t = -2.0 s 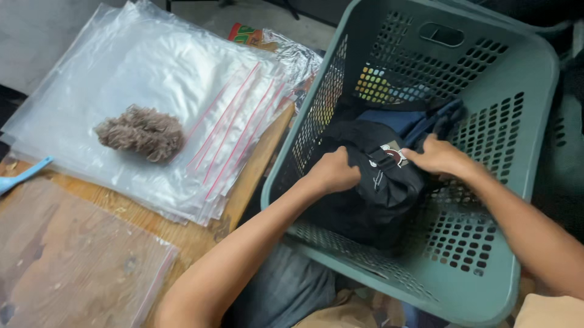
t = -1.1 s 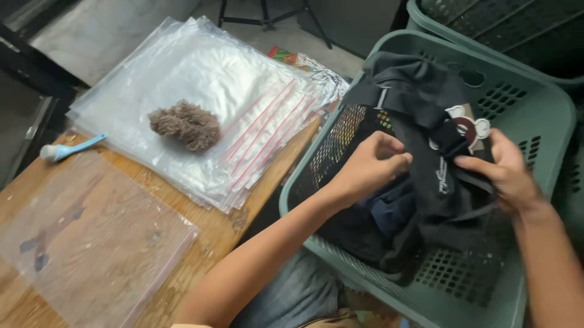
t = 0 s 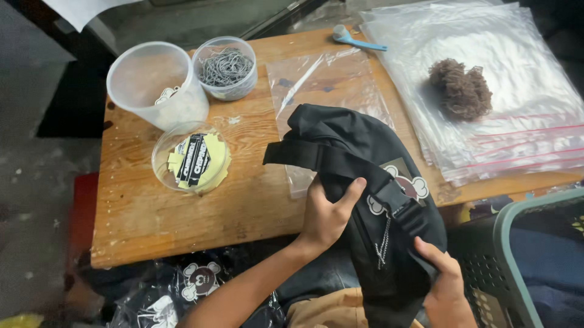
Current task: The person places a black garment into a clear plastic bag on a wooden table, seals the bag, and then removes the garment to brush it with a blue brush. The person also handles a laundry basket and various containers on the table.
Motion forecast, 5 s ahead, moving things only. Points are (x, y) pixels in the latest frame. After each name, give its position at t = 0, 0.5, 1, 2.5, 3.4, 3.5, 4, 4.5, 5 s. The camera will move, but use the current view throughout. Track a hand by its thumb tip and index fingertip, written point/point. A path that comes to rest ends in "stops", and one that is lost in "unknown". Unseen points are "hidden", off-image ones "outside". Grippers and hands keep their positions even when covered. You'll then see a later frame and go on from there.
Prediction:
black waist bag with bear tag: (370, 196) (426, 196) (429, 210) (417, 214) (375, 178) (376, 177) (358, 124) (354, 115) (352, 113)
clear plastic zip bag: (328, 109) (328, 109) (332, 110) (337, 105) (334, 106) (334, 105) (346, 117) stops
left hand: (361, 185)/(357, 177) (323, 192)/(320, 186) (322, 177)/(323, 183) (341, 159)/(338, 163) (374, 164)/(374, 122) (370, 153)/(378, 129) (379, 175)/(400, 155) (313, 201)/(313, 170) (309, 189)/(308, 185)
right hand: (418, 246)/(409, 236) (477, 275)/(470, 265) (491, 288)/(483, 272) (443, 289)/(443, 275) (392, 219)/(386, 196) (395, 216)/(388, 192) (382, 165)/(381, 157) (377, 149)/(376, 148) (357, 137)/(365, 134)

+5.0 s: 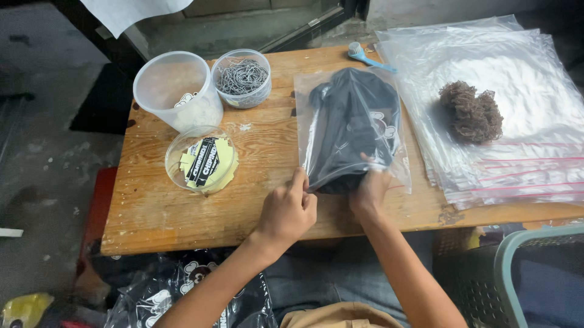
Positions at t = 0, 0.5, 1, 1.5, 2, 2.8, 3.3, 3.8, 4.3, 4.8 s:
black waist bag with bear tag: (354, 129) (347, 125) (341, 125) (341, 126) (338, 123) (337, 120) (330, 121) (331, 123) (328, 127) (327, 126)
clear plastic zip bag: (352, 129) (348, 125) (342, 124) (341, 125) (340, 123) (341, 120) (333, 119) (335, 122) (331, 123) (330, 125)
left hand: (306, 199)/(305, 196) (321, 196)/(310, 185) (320, 199)/(315, 195) (327, 199)/(309, 192) (318, 193)/(318, 192) (324, 185)/(316, 193) (319, 180)/(311, 190) (323, 182)/(313, 189) (317, 182)/(307, 187) (309, 186)/(304, 194)
right hand: (357, 153)/(367, 150) (360, 165)/(368, 167) (355, 194)/(374, 158) (359, 180)/(364, 176) (357, 187)/(355, 179) (334, 183)/(358, 149) (327, 154)/(339, 130) (320, 161)/(343, 151) (316, 163)/(300, 157) (303, 163)/(314, 166)

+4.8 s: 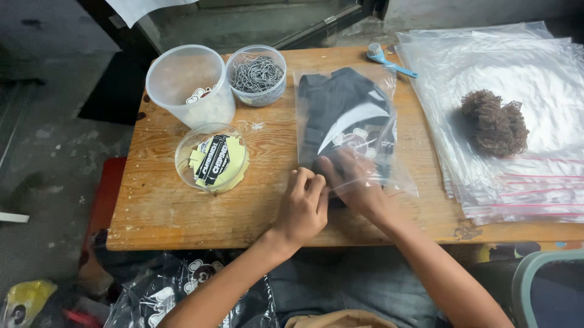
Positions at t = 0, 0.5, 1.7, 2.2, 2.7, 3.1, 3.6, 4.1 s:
clear plastic zip bag: (349, 129) (349, 132) (344, 125) (341, 128) (350, 142) stops
black sticker strip with white lettering: (219, 163) (219, 163) (219, 163) (219, 163) (219, 163) (219, 163) (210, 165) (214, 131)
left hand: (325, 193)/(320, 201) (325, 201)/(311, 209) (320, 200)/(324, 195) (309, 202)/(319, 199) (295, 223)/(289, 214) (202, 191)/(205, 190) (178, 174)/(180, 172) (212, 166)/(218, 167)
right hand: (318, 168)/(329, 171) (321, 196)/(312, 179) (318, 196)/(348, 154) (371, 199)/(375, 173) (355, 208)/(355, 192) (226, 166)/(222, 163) (205, 168)/(208, 164) (220, 119)/(219, 117)

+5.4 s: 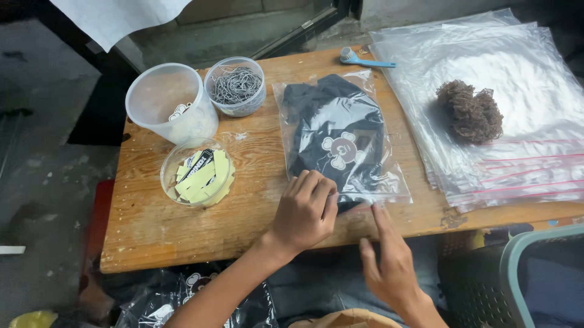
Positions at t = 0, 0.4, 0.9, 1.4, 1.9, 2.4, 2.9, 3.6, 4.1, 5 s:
black waist bag with bear tag: (335, 137) (335, 137) (335, 136) (329, 134) (333, 122) (335, 118) stops
clear plastic zip bag: (339, 138) (341, 138) (340, 139) (333, 137) (336, 124) (339, 120) stops
black sticker strip with white lettering: hidden (352, 141) (347, 133) (343, 135) (345, 112) (350, 102) (345, 102) (348, 102) stops
left hand: (333, 197)/(332, 200) (341, 203)/(340, 203) (321, 217)/(312, 195) (319, 207)/(311, 199) (328, 191)/(314, 183) (328, 181)/(312, 183) (319, 176)/(309, 189) stops
right hand: (367, 245)/(377, 211) (338, 207)/(342, 206) (336, 208)/(348, 170) (359, 184)/(367, 173) (407, 193)/(405, 171) (413, 165)/(411, 164) (411, 163)/(418, 168) (421, 161)/(415, 161) (419, 160)/(419, 160) (412, 164)/(411, 163)

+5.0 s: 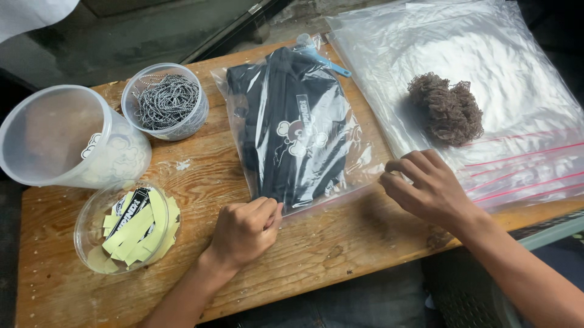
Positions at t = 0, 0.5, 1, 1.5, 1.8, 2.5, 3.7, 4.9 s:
left hand: (275, 213)/(264, 234) (275, 213)/(265, 233) (275, 215)/(266, 233) (274, 215)/(266, 234) (275, 216)/(267, 233) (276, 215)/(268, 233) (281, 214)/(276, 230) (282, 218)/(281, 227)
right hand: (385, 183)/(384, 183) (392, 181)/(385, 187) (388, 182)/(383, 184) (380, 185)/(378, 190) (383, 184)/(381, 189) (377, 187)/(374, 191) (364, 185)/(367, 193) (364, 193)/(358, 198)

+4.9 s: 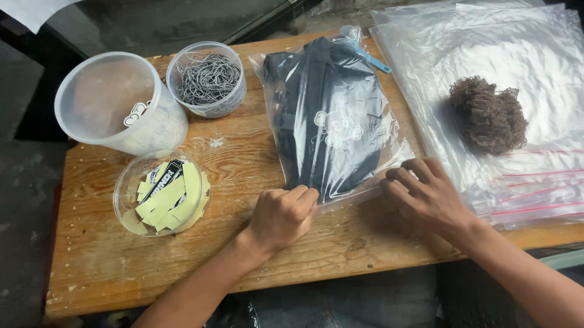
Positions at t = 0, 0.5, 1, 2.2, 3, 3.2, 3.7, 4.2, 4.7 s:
left hand: (310, 205)/(308, 213) (313, 209)/(309, 212) (312, 212)/(310, 213) (312, 207)/(312, 213) (312, 207)/(312, 211) (312, 208)/(312, 212) (313, 207)/(313, 211) (314, 205)/(314, 207) (323, 201)/(315, 195)
right hand: (395, 190)/(390, 194) (391, 189)/(388, 192) (388, 191)/(384, 194) (373, 198)/(373, 197) (366, 196)/(372, 198) (366, 197)/(369, 199) stops

